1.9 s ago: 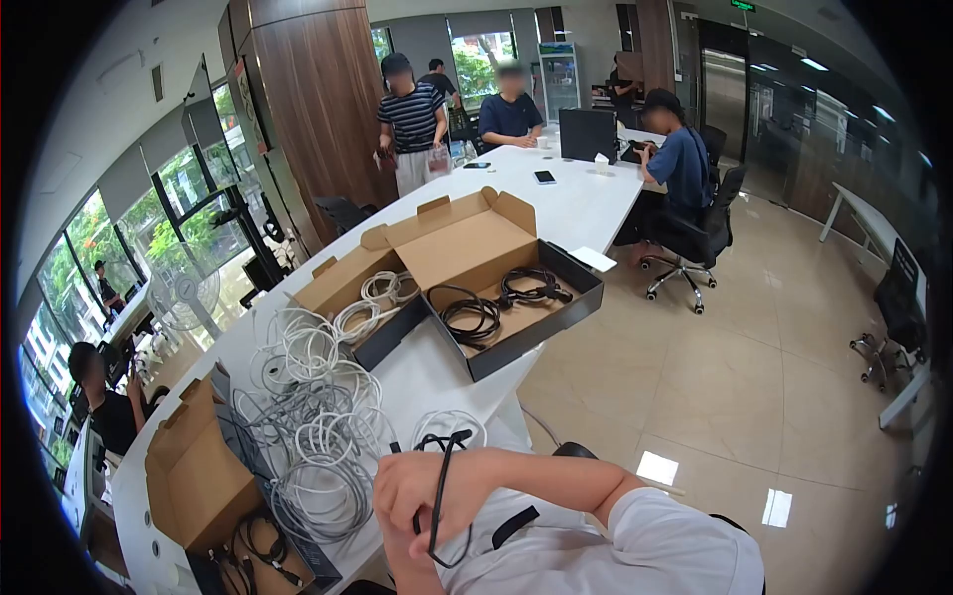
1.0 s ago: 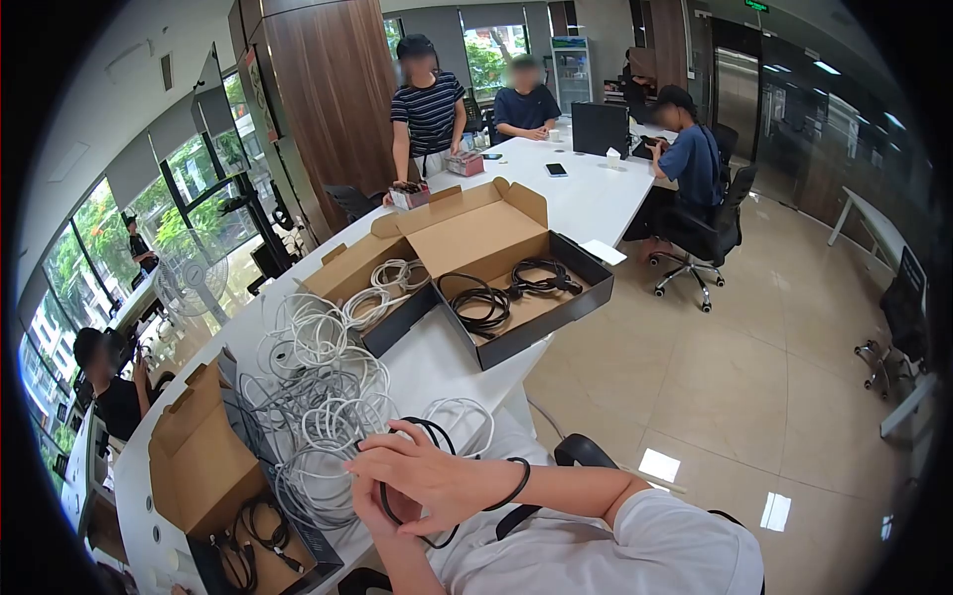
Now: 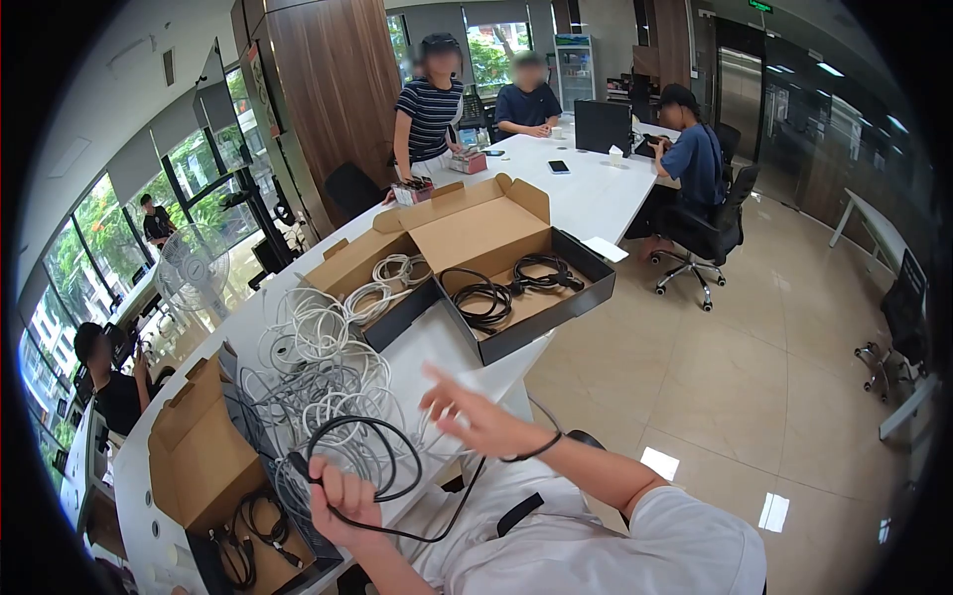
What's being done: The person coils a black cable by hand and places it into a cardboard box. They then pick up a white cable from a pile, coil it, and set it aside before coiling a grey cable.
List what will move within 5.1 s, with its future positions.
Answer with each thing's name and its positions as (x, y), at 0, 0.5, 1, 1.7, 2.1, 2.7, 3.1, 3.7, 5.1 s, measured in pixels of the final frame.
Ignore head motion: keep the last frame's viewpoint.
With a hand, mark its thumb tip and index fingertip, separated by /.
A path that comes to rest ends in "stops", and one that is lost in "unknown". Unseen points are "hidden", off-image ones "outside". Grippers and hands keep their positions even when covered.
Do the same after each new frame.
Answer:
black cable: (365, 461) (379, 456) (376, 454) (386, 453) (384, 447) (358, 446) (281, 451) (359, 437) (316, 470)
left hand: (311, 485)/(313, 478) (321, 466)/(325, 460) (308, 459)/(326, 469) (315, 464)/(339, 471) (322, 453)/(337, 465) (298, 454)/(312, 468) (230, 473)/(251, 492) (292, 445)/(316, 465) (258, 506)/(281, 520)
right hand: (440, 418)/(433, 362) (425, 187)/(423, 195) (408, 223)/(408, 229) (396, 252)/(416, 228) (403, 237)/(410, 230) (403, 316)/(394, 297) (458, 451)/(442, 434) (428, 509)/(425, 519) (523, 361)/(502, 360)

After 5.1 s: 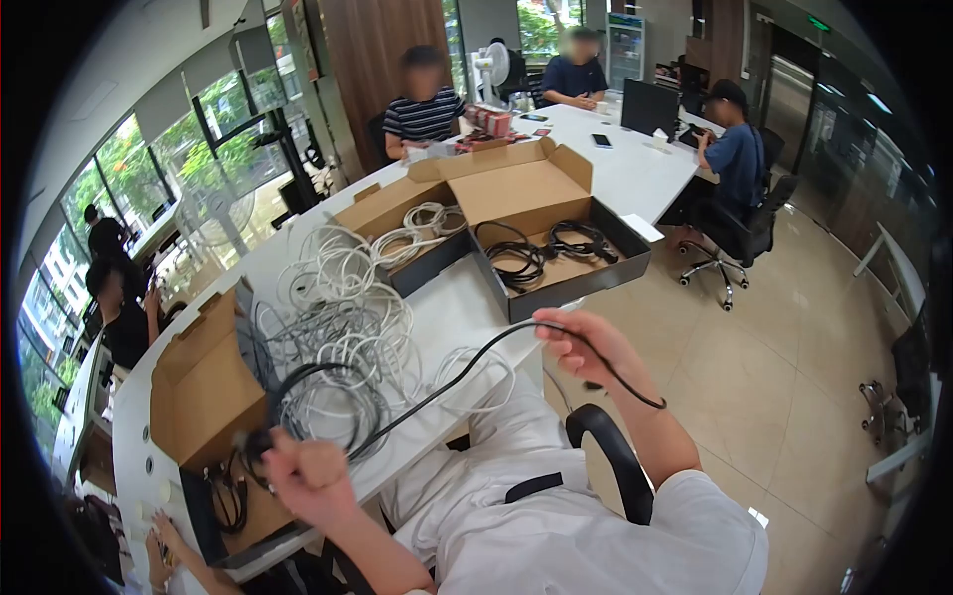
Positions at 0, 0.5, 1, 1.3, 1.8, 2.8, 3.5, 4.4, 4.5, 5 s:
black cable: (331, 412) (448, 398) (488, 389) (483, 417) (491, 420) (512, 426) (378, 406) (424, 389) (439, 389) (495, 402)
left hand: (262, 447)/(286, 464) (412, 397)/(431, 422) (437, 419)/(452, 388) (454, 452)/(437, 440) (443, 442)/(449, 440) (507, 442)/(515, 435) (305, 404)/(319, 408) (338, 400)/(364, 415) (352, 406)/(380, 424) (446, 389)/(468, 417)
right hand: (560, 321)/(538, 318) (503, 349)/(467, 324) (459, 439)/(444, 383) (493, 390)/(503, 335) (494, 383)/(476, 370) (493, 373)/(488, 325) (451, 414)/(440, 365) (546, 338)/(525, 346) (553, 339)/(537, 349) (530, 360)/(517, 348)

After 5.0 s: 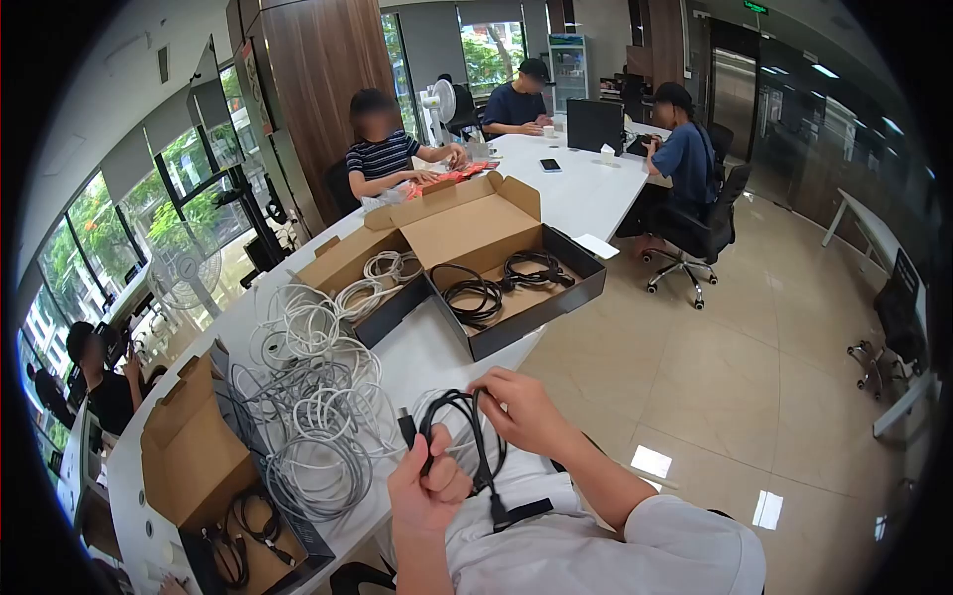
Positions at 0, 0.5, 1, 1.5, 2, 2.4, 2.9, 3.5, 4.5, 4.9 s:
black cable: (459, 439) (496, 451) (512, 445) (491, 442) (489, 434) (486, 433) (478, 420) (489, 428) (487, 433) (500, 447)
left hand: (408, 433)/(433, 456) (467, 444)/(472, 451) (524, 471)/(517, 447) (474, 437)/(473, 422) (460, 423)/(451, 402) (465, 444)/(459, 436) (449, 436)/(457, 408) (470, 443)/(457, 420) (464, 436)/(458, 414) (470, 456)/(475, 429)
right hand: (489, 395)/(475, 385) (481, 421)/(457, 389) (524, 435)/(485, 420) (487, 441)/(459, 412) (487, 426)/(471, 398) (486, 419)/(473, 397) (482, 403)/(474, 386) (485, 428)/(466, 411) (489, 406)/(497, 404) (497, 409)/(493, 412)

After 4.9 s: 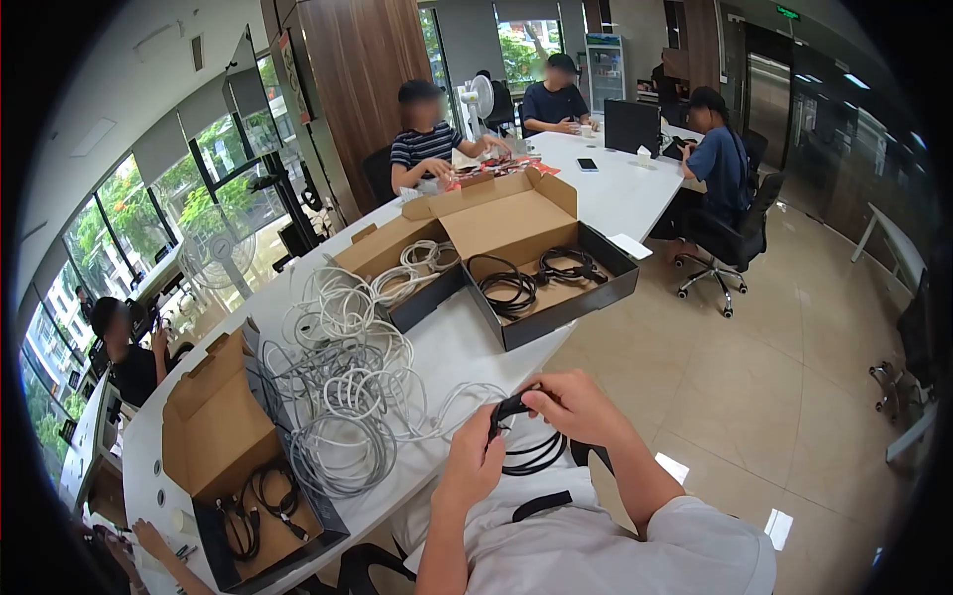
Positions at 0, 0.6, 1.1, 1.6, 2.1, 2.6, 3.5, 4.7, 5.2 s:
black cable: (527, 431) (507, 437) (488, 421) (500, 388) (442, 354) (223, 488) (277, 528) stops
left hand: (497, 439)/(504, 413) (477, 441)/(468, 406) (455, 419)/(453, 396) (476, 375)/(475, 340) (394, 365)/(393, 339) (357, 436)/(373, 429) (411, 435)/(418, 430) (446, 412)/(454, 409) (454, 450)/(456, 446)
right hand: (528, 394)/(524, 397) (518, 386)/(503, 407) (503, 395)/(487, 383) (511, 361)/(495, 347) (444, 324)/(449, 326) (207, 457)/(216, 462) (268, 465)/(258, 449) (371, 351)/(342, 333) (362, 492)/(353, 476)

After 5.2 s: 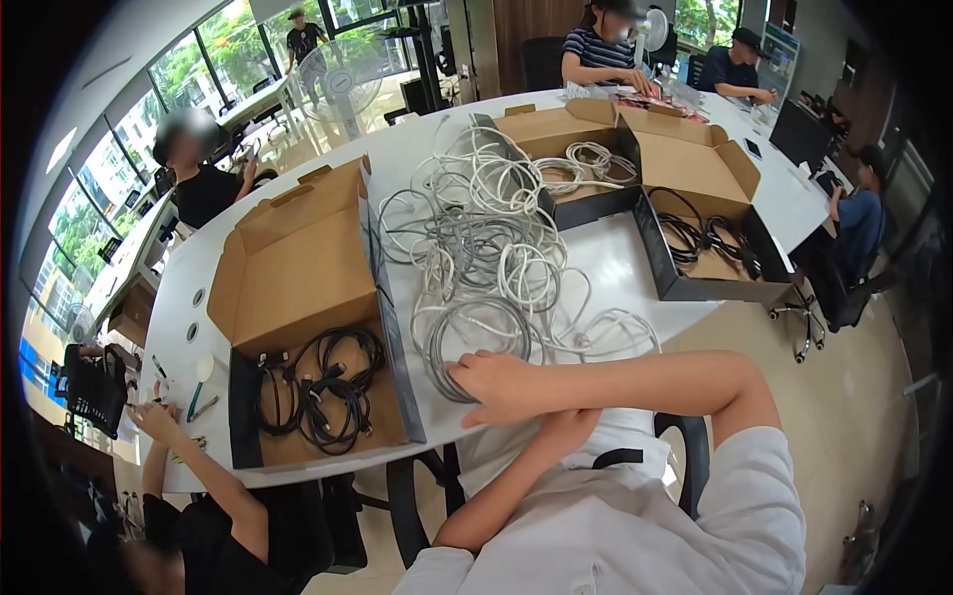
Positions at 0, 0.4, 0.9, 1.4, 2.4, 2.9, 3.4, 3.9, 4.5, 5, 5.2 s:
grey cable: (479, 345) (496, 350) (603, 177) (623, 184) (689, 174) (778, 179) (690, 256) (617, 383) (520, 351) (502, 368) (507, 374)
white cable: (524, 280) (524, 280) (524, 280) (524, 280) (471, 266) (449, 269) (449, 339) stops
left hand: (599, 393)/(599, 388) (594, 432)/(604, 423) (530, 370)/(524, 348) (569, 317)/(536, 274) (418, 296)/(435, 284) (413, 304)/(427, 291) (533, 442)/(486, 382) (544, 394)/(532, 352) (370, 394)/(412, 366) (373, 400)/(381, 368) (392, 404)/(372, 381)
right hand: (472, 405)/(465, 382) (497, 340)/(490, 344) (646, 107)/(628, 140) (663, 153)/(656, 171) (746, 159)/(733, 162) (819, 174)/(805, 165) (790, 239)/(747, 250) (694, 322)/(657, 343) (767, 200)/(760, 217) (714, 191)/(703, 207) (655, 253)/(664, 227)

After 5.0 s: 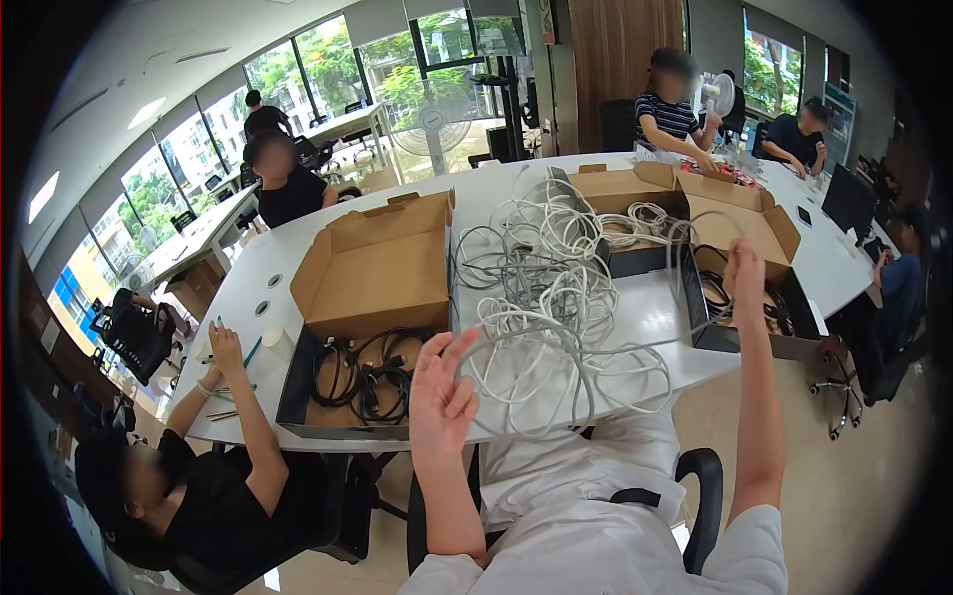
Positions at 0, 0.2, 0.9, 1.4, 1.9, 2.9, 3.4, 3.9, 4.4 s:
grey cable: (543, 372) (546, 369) (608, 349) (625, 335) (660, 318) (610, 341) (599, 348) (596, 347) (582, 355)
left hand: (437, 359)/(449, 337) (452, 365)/(441, 344) (575, 382)/(581, 366) (548, 356)/(554, 348) (545, 345)/(567, 374) (510, 353)/(525, 369) (508, 354)/(542, 389) (519, 350)/(547, 370) (493, 340)/(507, 357)
right hand: (739, 242)/(730, 257) (688, 298)/(699, 276) (618, 306)/(609, 295) (735, 212)/(736, 207) (743, 245)/(727, 241) (628, 349)/(619, 363) (616, 405)/(621, 408) (604, 388)/(609, 397) (615, 391)/(634, 370)

